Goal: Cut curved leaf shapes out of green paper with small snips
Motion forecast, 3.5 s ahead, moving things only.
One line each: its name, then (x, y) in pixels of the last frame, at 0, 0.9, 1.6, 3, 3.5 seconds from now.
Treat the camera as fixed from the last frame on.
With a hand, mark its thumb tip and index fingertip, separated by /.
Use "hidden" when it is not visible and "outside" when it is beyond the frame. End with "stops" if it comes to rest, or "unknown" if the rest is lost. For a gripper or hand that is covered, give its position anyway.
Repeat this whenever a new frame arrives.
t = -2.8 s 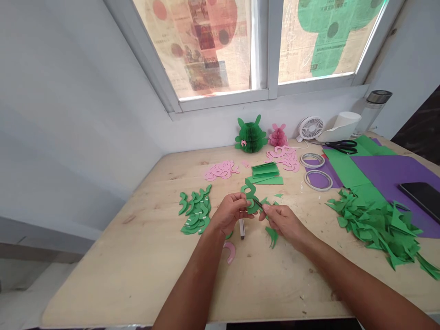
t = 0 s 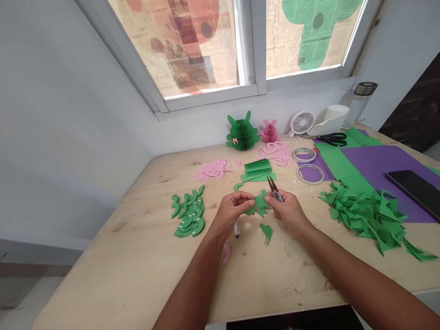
small metal snips: (276, 192) (277, 187) (258, 202) stops
small green paper piece with curved outlines: (259, 204) (257, 198) (251, 192) (253, 194) (253, 195)
left hand: (257, 202)/(255, 200) (253, 198)/(248, 200) stops
right hand: (264, 196)/(269, 200) (271, 191)/(268, 192) (259, 202)/(263, 216) stops

